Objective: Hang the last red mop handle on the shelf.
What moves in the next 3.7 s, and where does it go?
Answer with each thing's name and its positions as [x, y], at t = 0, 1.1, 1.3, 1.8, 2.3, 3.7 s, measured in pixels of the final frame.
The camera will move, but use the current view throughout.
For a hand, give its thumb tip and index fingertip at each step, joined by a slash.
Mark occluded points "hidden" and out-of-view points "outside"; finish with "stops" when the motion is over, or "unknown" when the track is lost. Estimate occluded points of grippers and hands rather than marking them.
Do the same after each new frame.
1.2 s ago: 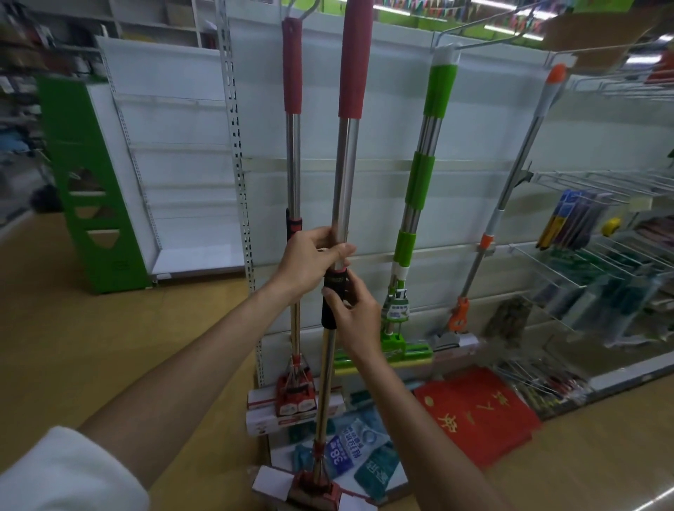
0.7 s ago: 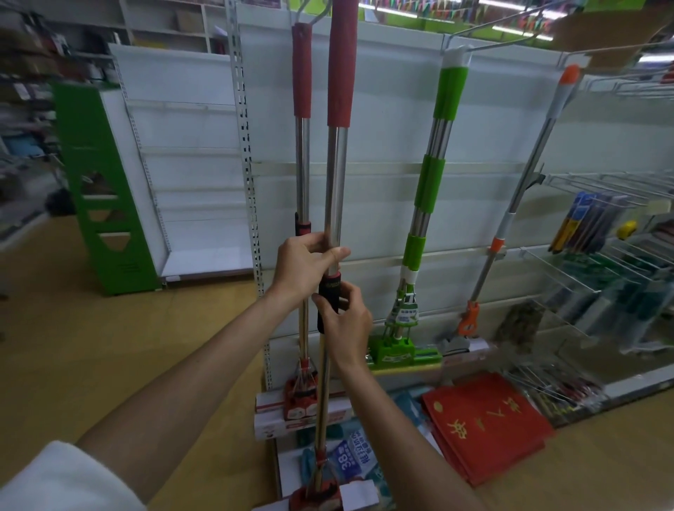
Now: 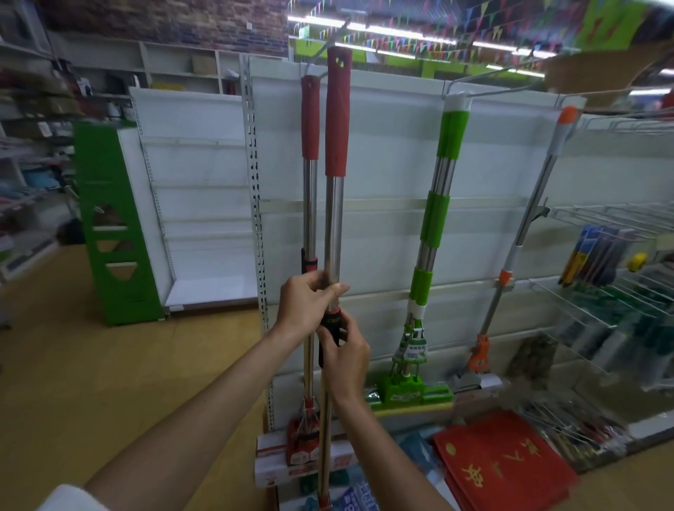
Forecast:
red-handled steel mop: [332, 300] [330, 288] [328, 286] [323, 281] [320, 273] [314, 256]
left hand: [346, 284]/[342, 281] [342, 270]/[337, 272] [338, 268]/[335, 272] [334, 263]/[331, 267] [330, 254]/[329, 256] [326, 241]/[321, 247]
right hand: [317, 328]/[328, 307] [318, 314]/[324, 294] [315, 311]/[322, 294] [310, 306]/[317, 288] [307, 295]/[315, 282] [308, 275]/[316, 267]

